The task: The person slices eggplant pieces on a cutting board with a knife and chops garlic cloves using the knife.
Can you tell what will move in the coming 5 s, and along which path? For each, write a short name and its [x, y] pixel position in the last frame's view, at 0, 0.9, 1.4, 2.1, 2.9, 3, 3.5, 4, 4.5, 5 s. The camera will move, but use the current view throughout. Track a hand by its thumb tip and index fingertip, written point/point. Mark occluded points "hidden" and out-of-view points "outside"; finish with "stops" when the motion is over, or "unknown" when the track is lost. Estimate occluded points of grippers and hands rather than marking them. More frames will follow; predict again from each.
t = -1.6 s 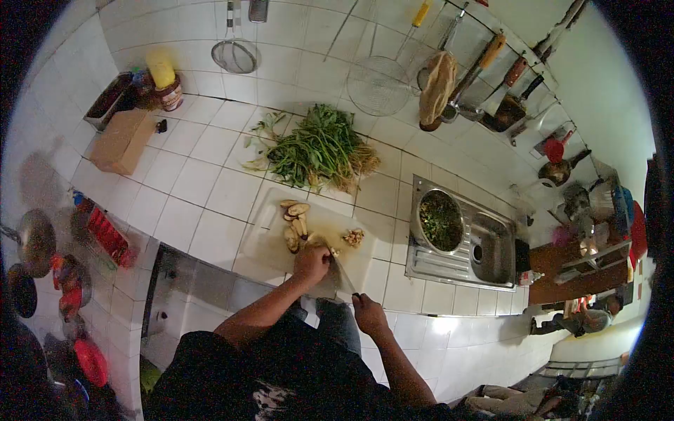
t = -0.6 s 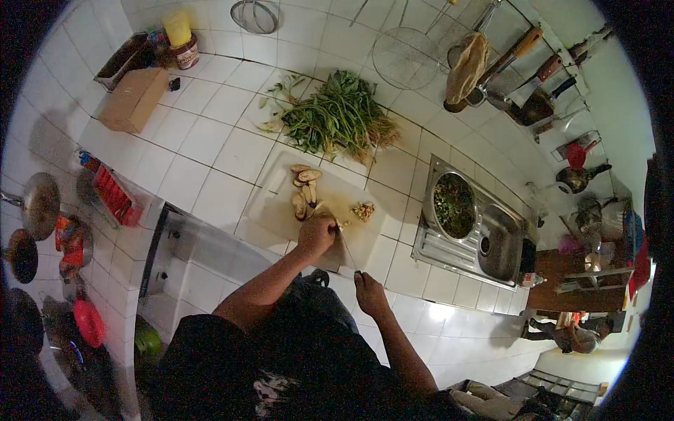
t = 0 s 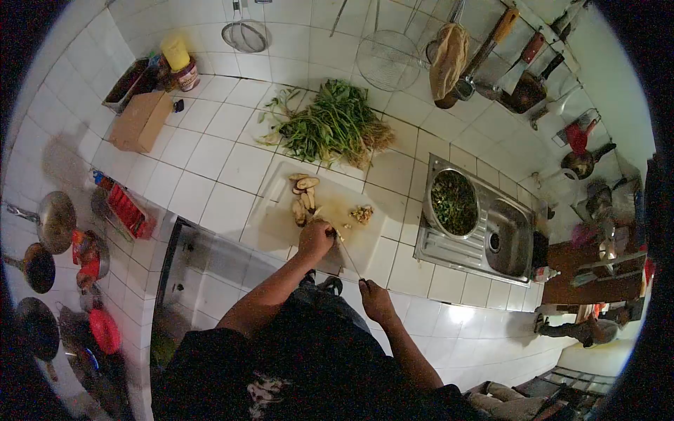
kitchen knife with black handle: [351, 260] [354, 251] [366, 249] [371, 251] [380, 250] [379, 251] [367, 262] [374, 254] stops
left hand: [331, 236]/[329, 231] [332, 236]/[329, 229] [340, 230]/[341, 221] [361, 236]/[339, 212] [355, 223]/[347, 215] [353, 221]/[346, 215] [351, 216]/[347, 213] [338, 228]/[335, 223] stops
right hand: [359, 284]/[363, 288] [367, 275]/[371, 279] [373, 272]/[378, 277] [381, 275]/[388, 278] [397, 276]/[405, 279] [398, 277]/[405, 280] [390, 287]/[398, 288] [394, 279]/[400, 286] [394, 282]/[402, 285] [391, 285]/[395, 290]

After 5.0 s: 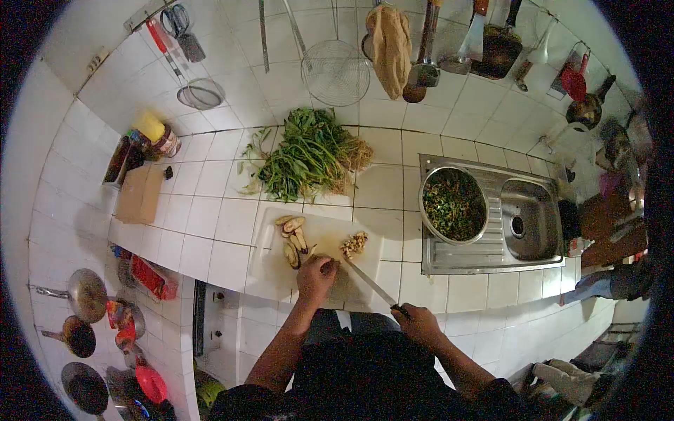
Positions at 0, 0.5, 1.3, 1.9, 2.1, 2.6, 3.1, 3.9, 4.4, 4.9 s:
kitchen knife with black handle: [374, 285] [360, 286] [375, 275] [376, 279] [360, 284] [359, 273] [343, 277] stops
left hand: [333, 266]/[330, 262] [334, 270]/[330, 263] [339, 257]/[334, 252] [342, 247]/[323, 235] [326, 244]/[314, 238] [287, 256]/[281, 252] [304, 262]/[303, 258] [311, 264]/[311, 261] stops
right hand: [394, 313]/[402, 316] [382, 309]/[391, 314] [390, 301]/[397, 304] [396, 306]/[407, 304] [382, 310]/[389, 311] [374, 296]/[383, 301] [356, 306]/[364, 310] [354, 298]/[363, 301] [360, 299]/[368, 305] [356, 305]/[363, 308]

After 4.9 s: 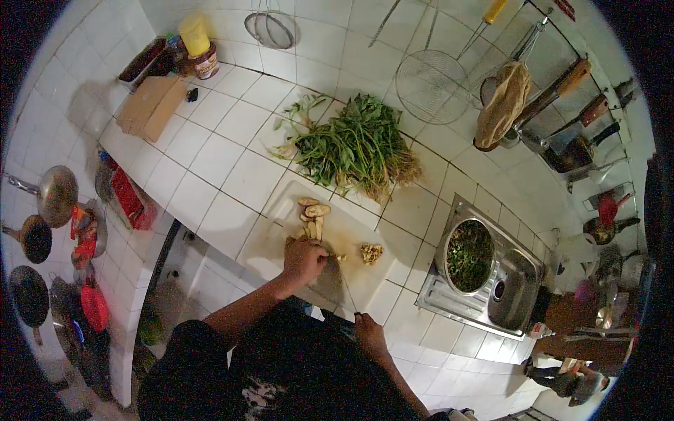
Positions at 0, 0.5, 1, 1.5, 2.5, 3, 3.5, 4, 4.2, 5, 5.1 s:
kitchen knife with black handle: [347, 287] [343, 285] [340, 288] [350, 292] [346, 296] [339, 295] [339, 291] [335, 295] [336, 291] stops
right hand: [355, 317]/[357, 321] [350, 316]/[353, 320] [344, 319]/[349, 320] [355, 324]/[354, 325] [348, 325]/[350, 329] [342, 327]/[342, 332] [338, 321]/[340, 325] [338, 325]/[336, 328] [336, 319]/[334, 322] [336, 320]/[334, 325] [331, 317]/[332, 321]

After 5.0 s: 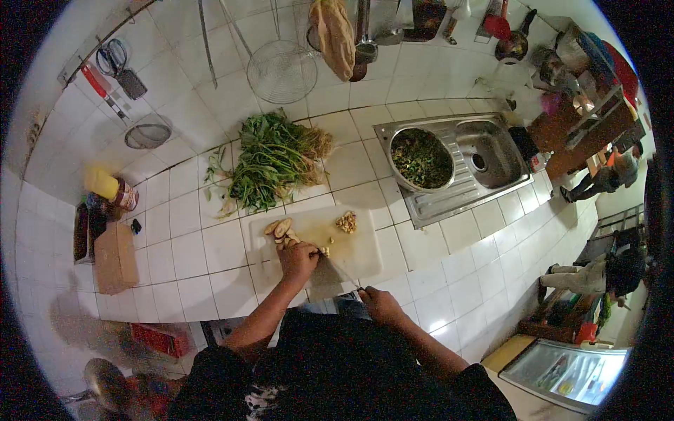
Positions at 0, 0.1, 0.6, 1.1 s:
kitchen knife with black handle: [342, 273] [340, 271] [352, 260] [353, 266]
left hand: [315, 255]/[315, 252] [315, 256]/[315, 253] [324, 242]/[322, 237] [317, 238]/[313, 233]

